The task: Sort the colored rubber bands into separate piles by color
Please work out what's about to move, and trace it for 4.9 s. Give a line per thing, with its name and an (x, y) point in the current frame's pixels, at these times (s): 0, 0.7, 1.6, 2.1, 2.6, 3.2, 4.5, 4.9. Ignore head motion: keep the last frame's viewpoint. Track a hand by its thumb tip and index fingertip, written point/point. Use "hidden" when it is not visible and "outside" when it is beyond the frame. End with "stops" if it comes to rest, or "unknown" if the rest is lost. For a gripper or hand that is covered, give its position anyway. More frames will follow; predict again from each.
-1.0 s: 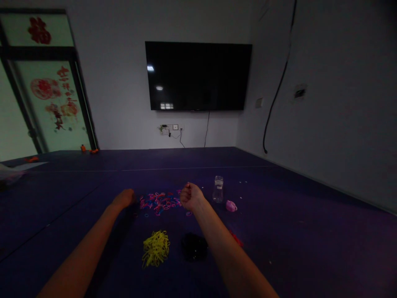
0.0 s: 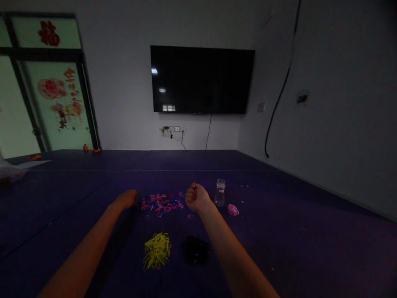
small bunch of red rubber bands: (194, 196) (193, 196) (185, 200) (180, 202) (192, 198) (191, 197) (191, 197) (181, 201)
left hand: (135, 204)/(134, 206) (137, 202)/(138, 207) (153, 187)/(154, 192) (166, 189)/(167, 192) (153, 204)/(153, 208) (141, 198)/(144, 201) (148, 205)/(151, 207) (156, 193)/(157, 197)

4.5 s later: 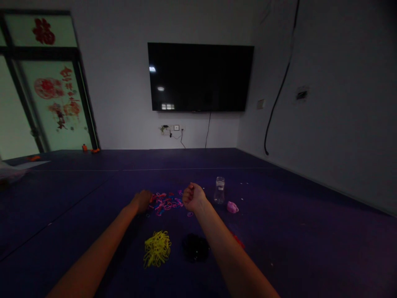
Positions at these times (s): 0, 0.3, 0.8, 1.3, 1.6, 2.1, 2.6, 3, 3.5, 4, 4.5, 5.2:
small bunch of red rubber bands: (190, 195) (180, 199) (179, 198) (207, 218) (229, 234) hidden hidden hidden hidden hidden hidden hidden
left hand: (148, 204)/(151, 205) (156, 192)/(157, 196) (176, 196)/(177, 200) (172, 179)/(158, 193) (148, 205)/(135, 222) (135, 225)/(130, 236) (134, 225)/(129, 238) (133, 223)/(129, 236) (136, 222)/(140, 220) (143, 213)/(148, 207) (139, 211)/(142, 211) (143, 210)/(145, 210)
right hand: (190, 186)/(193, 189) (183, 192)/(181, 190) (180, 189)/(179, 188) unknown

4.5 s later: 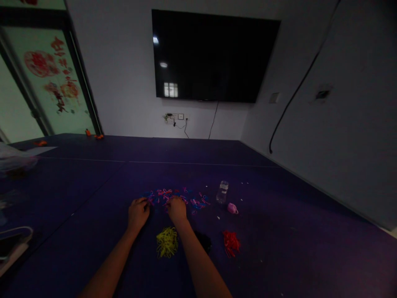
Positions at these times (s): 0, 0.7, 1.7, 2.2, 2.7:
left hand: (148, 204)/(151, 203) (152, 204)/(154, 203) (147, 205)/(152, 202) (152, 202)/(153, 202) (158, 194)/(159, 198)
right hand: (170, 207)/(169, 206) (172, 204)/(170, 203) (172, 203)/(170, 202) (174, 202)/(172, 198) (175, 197)/(171, 198)

